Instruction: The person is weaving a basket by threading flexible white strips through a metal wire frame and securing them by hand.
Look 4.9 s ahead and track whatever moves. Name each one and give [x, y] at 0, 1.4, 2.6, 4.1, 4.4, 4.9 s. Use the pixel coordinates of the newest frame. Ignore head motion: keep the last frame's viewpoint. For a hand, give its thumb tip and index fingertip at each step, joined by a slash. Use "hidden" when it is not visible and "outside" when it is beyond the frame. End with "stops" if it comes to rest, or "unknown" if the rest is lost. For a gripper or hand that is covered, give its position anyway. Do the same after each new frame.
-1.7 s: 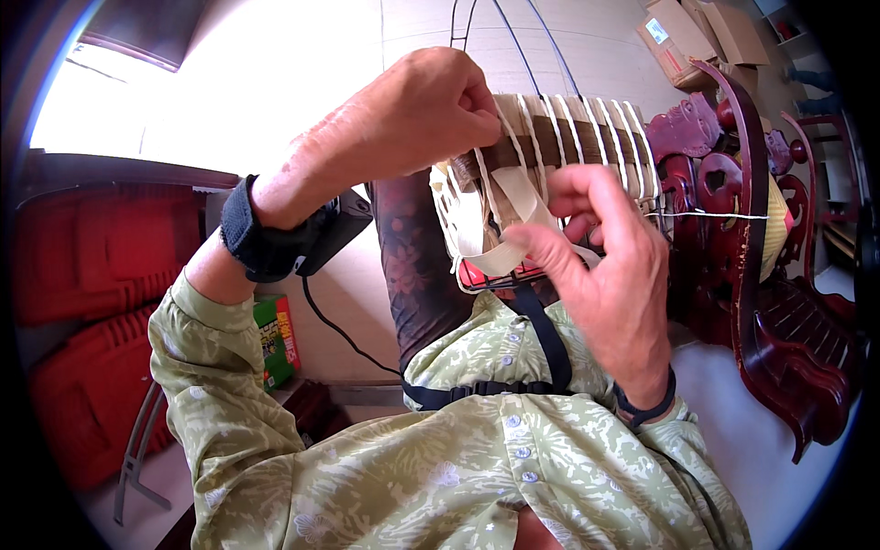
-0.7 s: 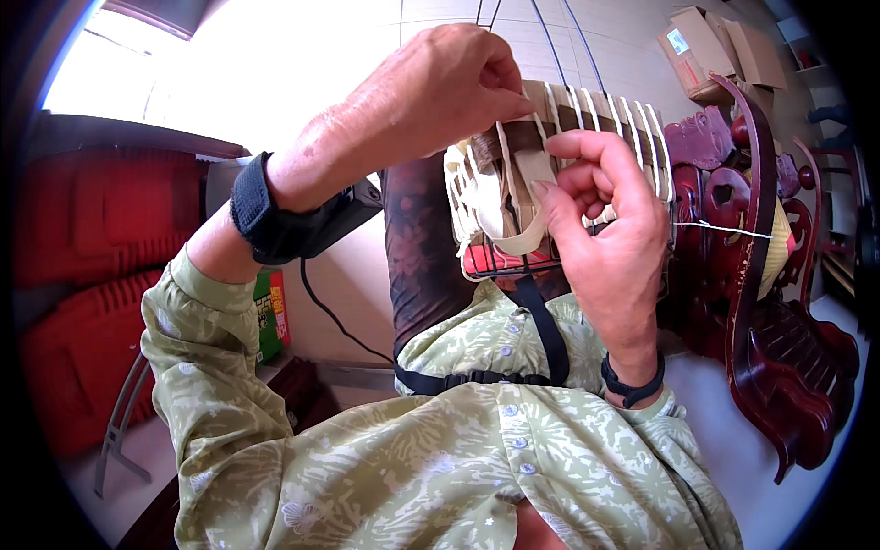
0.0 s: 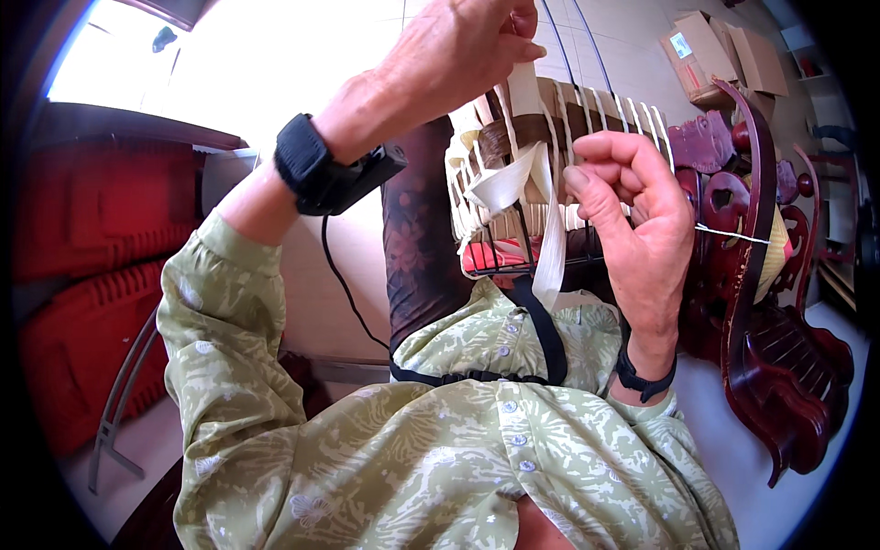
flat white weaving strip: [527, 158] [546, 174] [552, 140] [541, 176] [534, 165] [530, 72]
left hand: [529, 47]/[518, 28] [571, 71]/[566, 81] [546, 49]/[546, 69] [536, 92]/[543, 108] [526, 192]/[529, 175] [493, 46]/[499, 62]
right hand: [572, 172]/[581, 150] [522, 231]/[553, 174] [556, 180]/[566, 136] [569, 150]/[567, 143] [570, 142]/[562, 134] [620, 134]/[619, 127]

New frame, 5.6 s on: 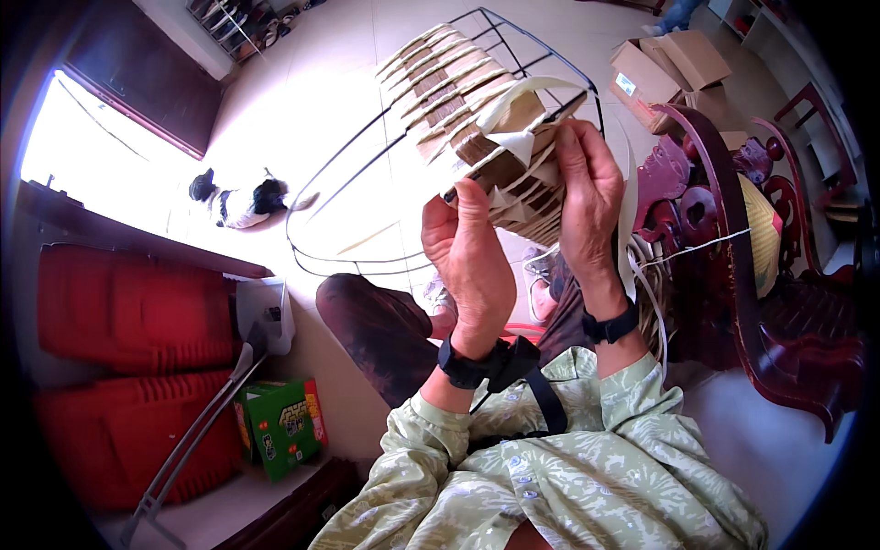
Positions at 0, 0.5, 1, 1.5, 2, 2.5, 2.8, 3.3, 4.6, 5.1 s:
flat white weaving strip: [509, 137] [507, 238] [452, 324] [481, 318] [502, 308] [495, 306] [491, 308] [492, 301] [504, 309] [519, 306]
left hand: [451, 187]/[467, 171] [508, 379]/[516, 354] [421, 283]/[404, 234] [461, 278]/[437, 205] [464, 229]/[456, 219] [486, 279]/[483, 247] [481, 267]/[473, 248] [490, 249]/[481, 240] [487, 231]/[480, 225] [493, 244]/[489, 232]
right hand: [560, 131]/[544, 129] [520, 113]/[503, 111] [424, 219]/[420, 214] [543, 239]/[542, 226] [492, 328]/[517, 308] [497, 335]/[508, 312] [495, 322]/[505, 304] [499, 319]/[501, 306] [527, 311]/[509, 330] [524, 333]/[515, 342]

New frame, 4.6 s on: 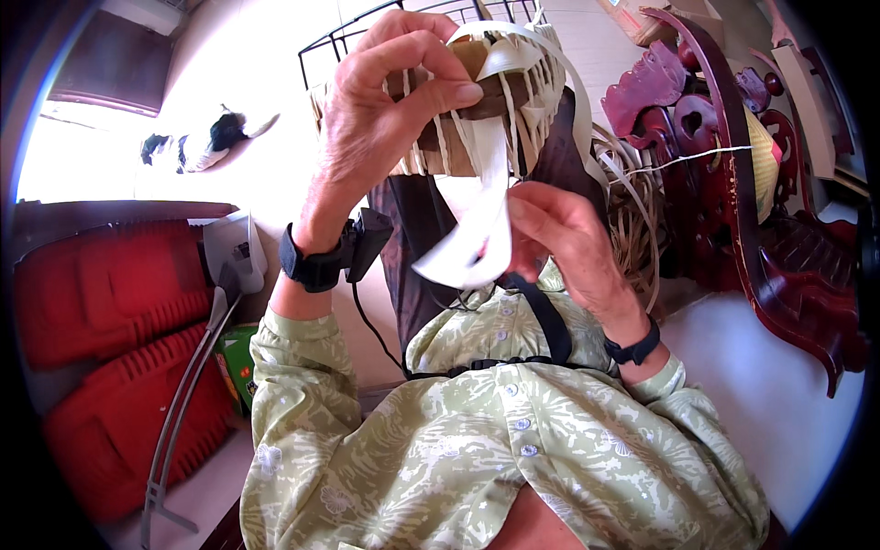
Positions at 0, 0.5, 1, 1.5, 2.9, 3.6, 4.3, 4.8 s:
flat white weaving strip: [491, 192] [508, 192] [503, 215] [499, 167] [501, 204] [550, 229] [532, 191] [476, 211]
left hand: [463, 94]/[454, 85] [473, 108]/[466, 92] [473, 108]/[470, 93] [474, 105]/[470, 93] [459, 120]/[443, 81] [468, 91]/[471, 83] [317, 24]/[333, 2] [337, 53]/[357, 32]
right hand: [521, 193]/[498, 220] [516, 225]/[506, 238] [497, 235]/[485, 226] [525, 254]/[517, 256] [533, 230]/[524, 213] [536, 274]/[527, 258] [652, 293]/[656, 297] [483, 209]/[456, 244]

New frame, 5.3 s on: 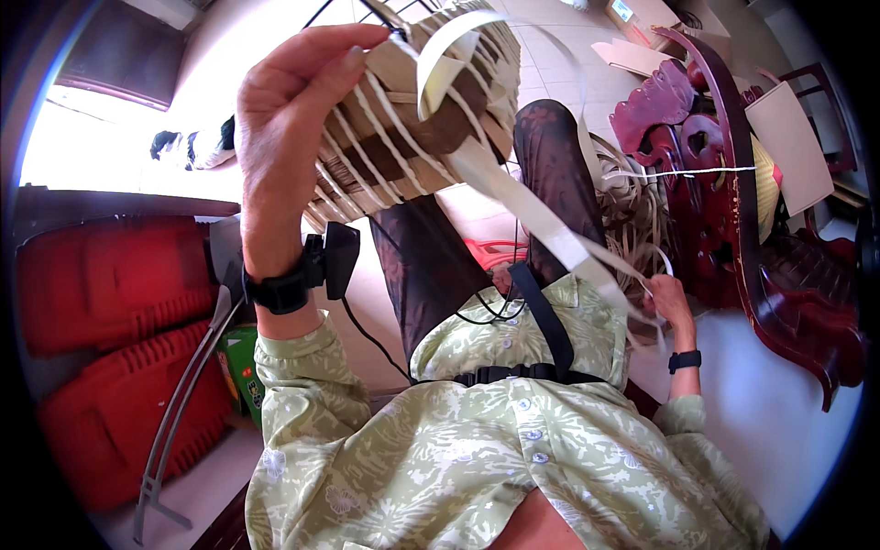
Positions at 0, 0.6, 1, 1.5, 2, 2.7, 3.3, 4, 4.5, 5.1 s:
flat white weaving strip: [529, 213] [494, 223] [529, 216] [492, 228] [529, 235] [470, 181] [450, 216] [451, 209] [532, 169] [554, 169]
left hand: [359, 53]/[379, 33] [363, 77]/[379, 56] [340, 64]/[356, 45] [357, 79]/[375, 60] [369, 93]/[382, 74] [449, 231]/[428, 160] [405, 209]/[380, 188] [407, 194]/[381, 178] [387, 78]/[384, 63] [321, 192]/[319, 171]
right hand: [645, 281]/[650, 293] [505, 243]/[490, 242] [652, 272]/[655, 273] [492, 227]/[467, 251] [628, 244]/[632, 255] [487, 232]/[492, 219] [469, 251]/[472, 235] [476, 244]/[488, 235] [543, 137]/[508, 148] [570, 149]/[552, 179]

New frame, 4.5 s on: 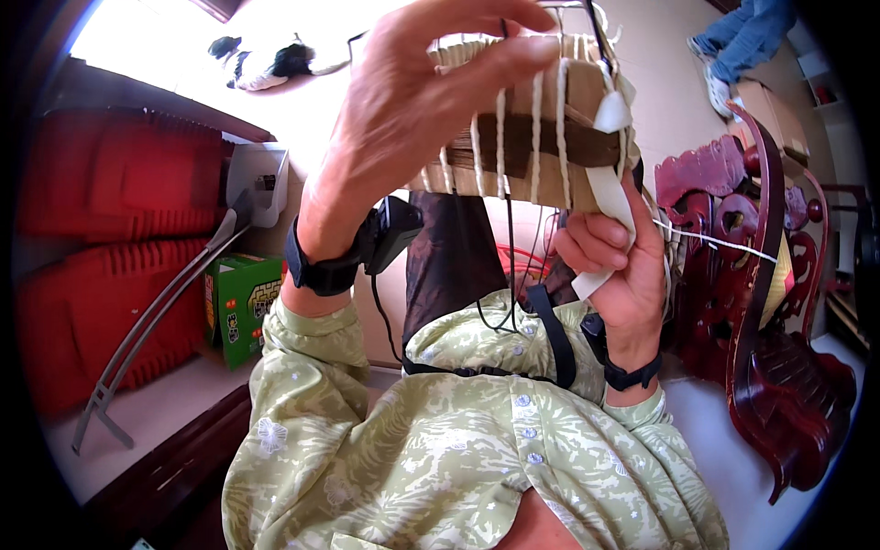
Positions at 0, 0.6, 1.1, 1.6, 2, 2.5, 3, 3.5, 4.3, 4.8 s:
flat white weaving strip: [612, 199] [625, 206] [672, 234] [673, 259] [649, 301] [661, 264] [600, 242] [576, 231] [562, 200] [536, 217]
left hand: [534, 64]/[529, 47] [384, 146]/[386, 125] [403, 133]/[410, 128] [454, 201]/[427, 171] [467, 229]/[456, 213] [436, 148]/[433, 148] [393, 126]/[382, 122] [392, 130]/[385, 127] [466, 215]/[483, 202] [443, 223]/[465, 206]
right hand: [630, 174]/[598, 172] [644, 192]/[622, 215] [678, 226]/[672, 266] [691, 227]/[688, 254] [689, 240]/[688, 276] [665, 243]/[660, 275] [614, 227]/[615, 252] [597, 221]/[591, 237] [579, 186]/[558, 195] [556, 202]/[537, 213]

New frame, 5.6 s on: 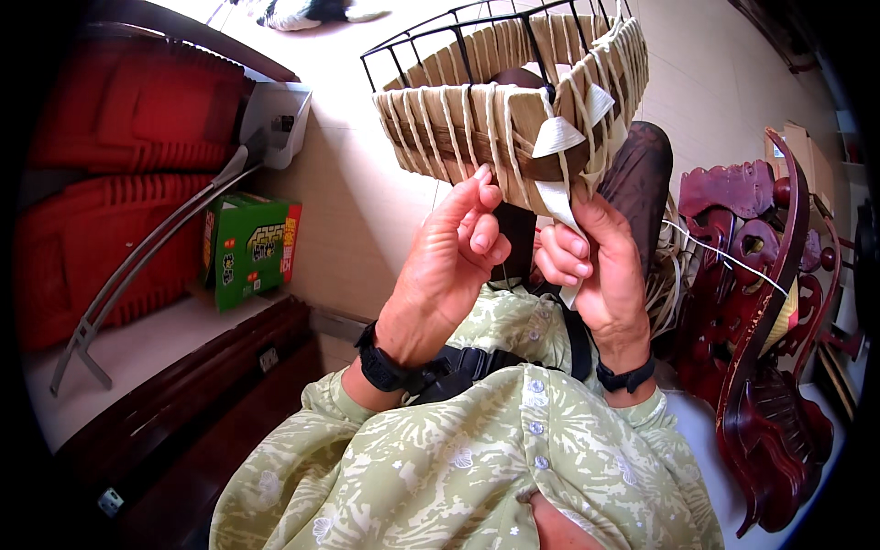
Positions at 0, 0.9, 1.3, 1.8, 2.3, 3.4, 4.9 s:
flat white weaving strip: [558, 203] [539, 216] [543, 217] [531, 222] [549, 214] [663, 299] [520, 84]
left hand: [469, 170]/[486, 184] [453, 184]/[466, 195] [473, 187]/[479, 211] [409, 177]/[394, 145] [499, 180]/[489, 111] [558, 111]/[532, 51] [557, 103]/[549, 118]
right hand: [586, 189]/[569, 206] [569, 201]/[549, 207] [573, 201]/[555, 215] [559, 202]/[541, 210] [574, 195]/[561, 214] [717, 475]/[718, 463] [572, 172]/[637, 134]

